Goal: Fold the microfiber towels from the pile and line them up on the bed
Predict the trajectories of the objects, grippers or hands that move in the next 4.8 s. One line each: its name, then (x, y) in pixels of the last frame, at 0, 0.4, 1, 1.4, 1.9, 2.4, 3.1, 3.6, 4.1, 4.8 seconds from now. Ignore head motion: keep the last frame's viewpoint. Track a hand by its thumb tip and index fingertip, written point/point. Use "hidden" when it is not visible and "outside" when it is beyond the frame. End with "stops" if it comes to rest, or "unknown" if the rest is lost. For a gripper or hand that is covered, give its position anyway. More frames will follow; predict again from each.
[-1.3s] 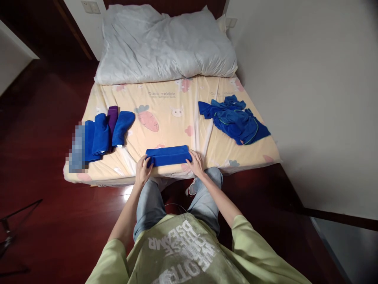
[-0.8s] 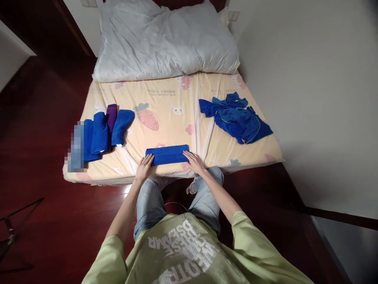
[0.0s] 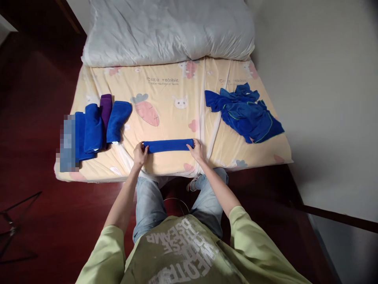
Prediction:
royal blue folded microfiber towel: (168, 145) (171, 145) (160, 130) (105, 142) (108, 143) (108, 136) stops
blue microfiber towel with green trim: (250, 119) (250, 119) (250, 119) (250, 119) (250, 119) (250, 119) (250, 119) (247, 111) (268, 103) (215, 152)
left hand: (147, 146)/(144, 142) (154, 153)/(156, 148) (143, 151)/(142, 148) (114, 159)/(109, 163) (116, 159)/(111, 161) (146, 201)/(145, 205) (154, 196)/(155, 197) (155, 194)/(155, 195) unknown
right hand: (187, 143)/(190, 139) (184, 146)/(184, 153) (162, 127)/(166, 130) (62, 149)/(69, 139) (64, 149)/(70, 139) (149, 156)/(152, 146) (219, 172)/(214, 166) (244, 120)/(243, 115) (288, 97)/(297, 86) (251, 146)/(253, 108)

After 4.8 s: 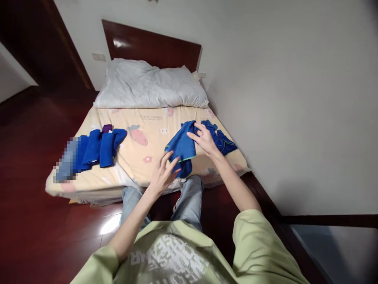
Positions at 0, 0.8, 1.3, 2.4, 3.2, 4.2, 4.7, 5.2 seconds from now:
blue microfiber towel with green trim: (182, 148) (159, 166) (146, 156) (165, 153) (167, 150) (164, 146) (164, 157) (164, 159)
left hand: (175, 168)/(176, 160) (163, 136)/(166, 138) (139, 125)/(144, 124) (88, 129)/(88, 131) unknown
right hand: (188, 132)/(191, 121) (156, 167)/(165, 153) (160, 185)/(161, 185) (234, 139)/(235, 138) (235, 129)/(240, 129) (209, 153)/(208, 153) (205, 173)/(202, 173) (200, 154)/(197, 153)

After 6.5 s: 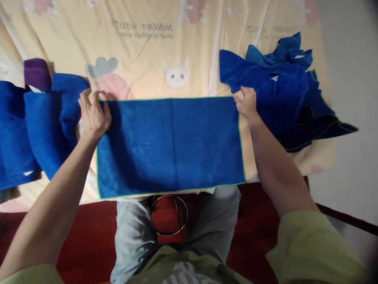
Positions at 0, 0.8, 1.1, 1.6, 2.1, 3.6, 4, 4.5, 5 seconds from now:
left hand: (108, 105)/(98, 91) (126, 128)/(117, 113) (130, 163)/(122, 146) (130, 196)/(122, 178) (142, 239)/(141, 223) (162, 116)/(162, 114) (168, 104)/(166, 98) (167, 105)/(167, 106) (171, 105)/(168, 105)
right hand: (236, 91)/(237, 90) (217, 121)/(223, 106) (224, 149)/(228, 134) (227, 185)/(234, 167) (214, 225)/(207, 216) (177, 195)/(176, 192) (177, 190)/(177, 190) stops

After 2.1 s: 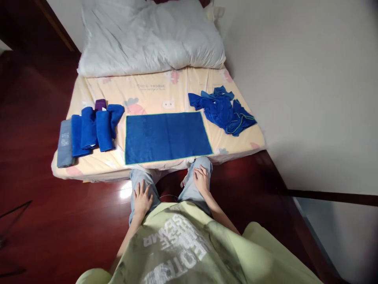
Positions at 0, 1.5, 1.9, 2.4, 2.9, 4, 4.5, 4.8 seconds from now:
blue microfiber towel with green trim: (167, 136) (167, 136) (169, 138) (169, 138) (168, 138) (167, 137) (169, 132) (175, 131)
left hand: (151, 193)/(150, 185) (163, 116)/(163, 117) (165, 115)/(164, 113) (165, 115)/(165, 116) (167, 116)/(165, 116) (165, 110)/(164, 112) (163, 99)/(163, 104) (150, 83)/(148, 90)
right hand: (195, 172)/(191, 171) (172, 159)/(172, 161) (172, 160)/(172, 161) (172, 160)/(171, 161) (172, 161)/(172, 162) (173, 158)/(173, 162) (181, 155)/(180, 159) (209, 139)/(209, 147)

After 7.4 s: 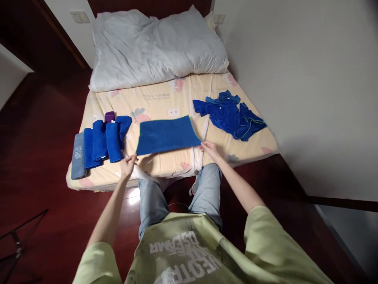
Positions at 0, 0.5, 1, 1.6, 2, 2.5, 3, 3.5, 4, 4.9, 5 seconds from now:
blue microfiber towel with green trim: (167, 135) (169, 143) (168, 144) (168, 144) (168, 144) (168, 144) (168, 144) (168, 145) (168, 148) (169, 153) (169, 152)
left hand: (136, 155)/(138, 158) (144, 163)/(144, 166) (143, 166)/(142, 168) (171, 169)/(169, 160) (160, 172)/(154, 163) (158, 173)/(152, 165) (145, 170)/(148, 163) (144, 166)/(149, 160) (143, 171)/(149, 165) (142, 172)/(146, 169) (143, 171)/(145, 169)
right hand: (199, 142)/(201, 145) (197, 155)/(198, 157) (198, 156)/(198, 158) (172, 167)/(170, 159) (184, 165)/(185, 156) (187, 165)/(186, 157) (199, 160)/(195, 155) (197, 157)/(191, 153) (200, 161)/(193, 157) (202, 165)/(195, 162) (201, 164)/(196, 162)

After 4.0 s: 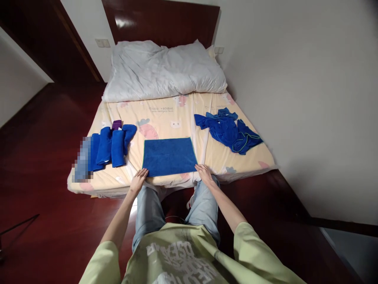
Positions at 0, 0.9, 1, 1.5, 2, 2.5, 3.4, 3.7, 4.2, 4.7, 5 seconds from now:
left hand: (143, 177)/(149, 172) (142, 178)/(146, 175) (143, 177)/(145, 175) (143, 172)/(142, 177) (144, 170)/(143, 172) (150, 172)/(148, 166) (148, 174)/(150, 166) (145, 173)/(149, 166) (143, 180)/(147, 173) (143, 173)/(143, 172) (142, 169)/(141, 171)
right hand: (199, 171)/(193, 167) (201, 175)/(195, 171) (200, 174)/(195, 171) (196, 167)/(201, 172) (197, 164)/(198, 169) (196, 164)/(198, 161) (195, 171)/(191, 164) (198, 169)/(192, 163) (201, 173)/(195, 167) (198, 168)/(197, 168) (197, 163)/(199, 167)

